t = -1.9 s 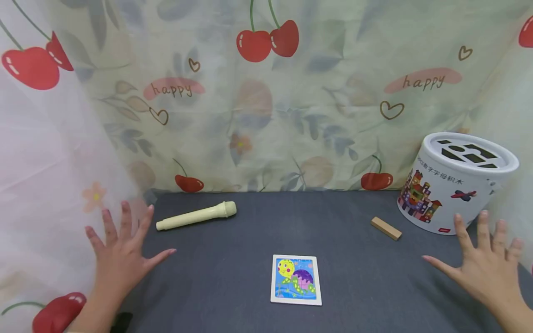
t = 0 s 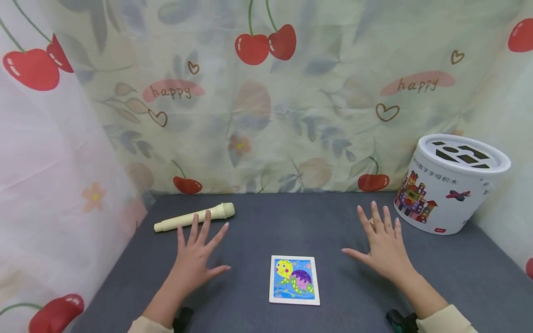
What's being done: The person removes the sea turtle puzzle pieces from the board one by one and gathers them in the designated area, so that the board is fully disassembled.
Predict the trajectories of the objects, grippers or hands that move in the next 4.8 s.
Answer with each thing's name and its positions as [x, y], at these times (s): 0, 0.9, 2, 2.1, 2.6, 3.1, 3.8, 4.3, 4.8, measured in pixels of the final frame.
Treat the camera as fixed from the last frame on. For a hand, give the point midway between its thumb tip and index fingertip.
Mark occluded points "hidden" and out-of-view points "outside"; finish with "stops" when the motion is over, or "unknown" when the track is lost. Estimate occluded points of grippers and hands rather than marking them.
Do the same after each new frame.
left hand: [231, 243] [269, 269] [282, 286] unknown
right hand: [347, 226] [303, 230] [277, 257] stops

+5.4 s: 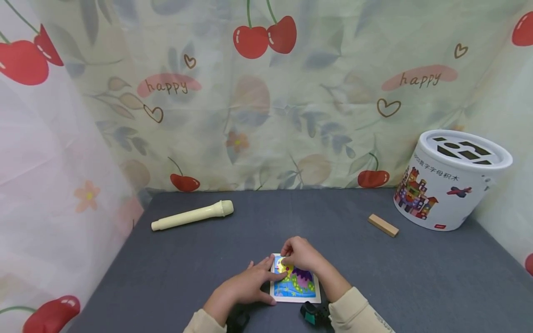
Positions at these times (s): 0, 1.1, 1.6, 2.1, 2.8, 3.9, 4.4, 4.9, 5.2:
blue and yellow corner puzzle piece: [282, 263] [297, 255] [318, 251] [327, 252] [326, 254] stops
right hand: [282, 256] [296, 247] [315, 244] [324, 245] [324, 247] [306, 247] [288, 255] stops

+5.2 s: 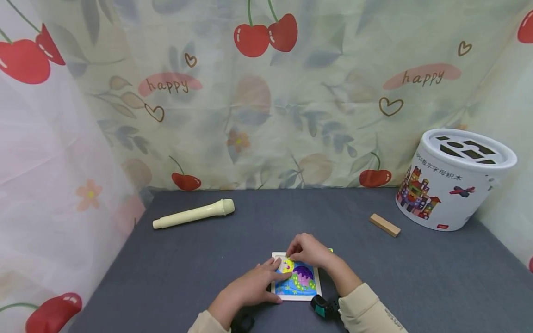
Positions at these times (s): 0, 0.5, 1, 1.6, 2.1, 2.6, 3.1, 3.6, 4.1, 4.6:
blue and yellow edge puzzle piece: [293, 262] [293, 261] [295, 261] [294, 261] [304, 256] [323, 254] [335, 253] [345, 253] stops
right hand: [288, 254] [289, 253] [296, 253] [295, 253] [305, 248] [322, 245] [334, 245] [344, 244] stops

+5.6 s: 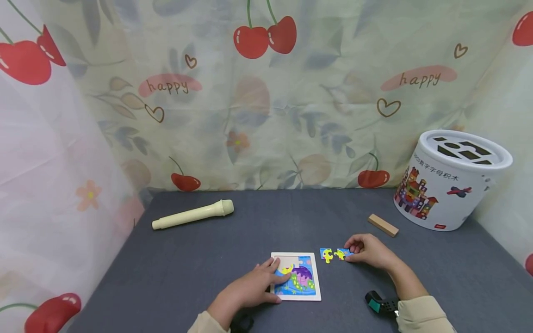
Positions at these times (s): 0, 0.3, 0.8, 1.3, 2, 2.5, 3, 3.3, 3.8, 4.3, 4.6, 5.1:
blue corner puzzle piece with purple tab: [306, 263] [306, 263] [306, 263] [306, 263] [306, 263] [305, 262] [305, 261] [306, 260] [305, 259] [327, 253] [345, 250] [361, 252]
left hand: [288, 284] [288, 285] [297, 286] stops
right hand: [342, 250] [341, 247] [319, 250] [300, 257] [300, 258] [301, 258] [301, 258] [301, 256] [301, 255] [324, 247] [340, 242] [356, 244]

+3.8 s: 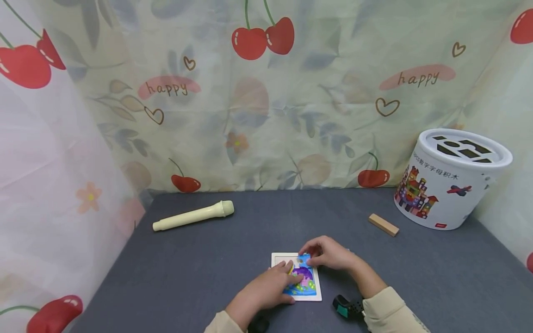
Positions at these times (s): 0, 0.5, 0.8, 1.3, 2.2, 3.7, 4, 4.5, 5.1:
blue corner puzzle piece with purple tab: [305, 259] [327, 253] [345, 250] [361, 252] [361, 253] hidden [362, 253] stops
right hand: [302, 255] [324, 247] [340, 242] [356, 243] [357, 248] [317, 250] [297, 256] [281, 264] [279, 270]

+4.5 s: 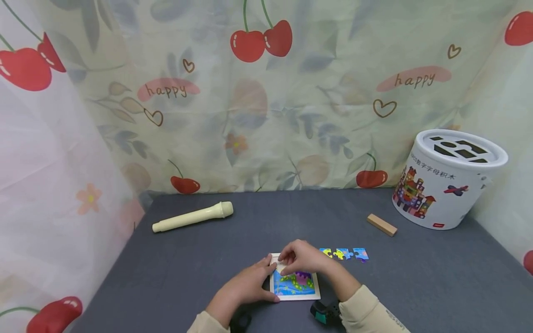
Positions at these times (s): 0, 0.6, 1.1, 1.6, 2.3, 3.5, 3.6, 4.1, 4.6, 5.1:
blue side puzzle piece with yellow patch: [279, 276] [279, 276] [279, 276] [280, 274] [281, 273] [281, 274] [282, 274] [299, 267] [323, 266] [329, 269]
right hand: [280, 264] [278, 271] [281, 269] [282, 268] [282, 265] [281, 266] [282, 266] [301, 260] [323, 258] [328, 261]

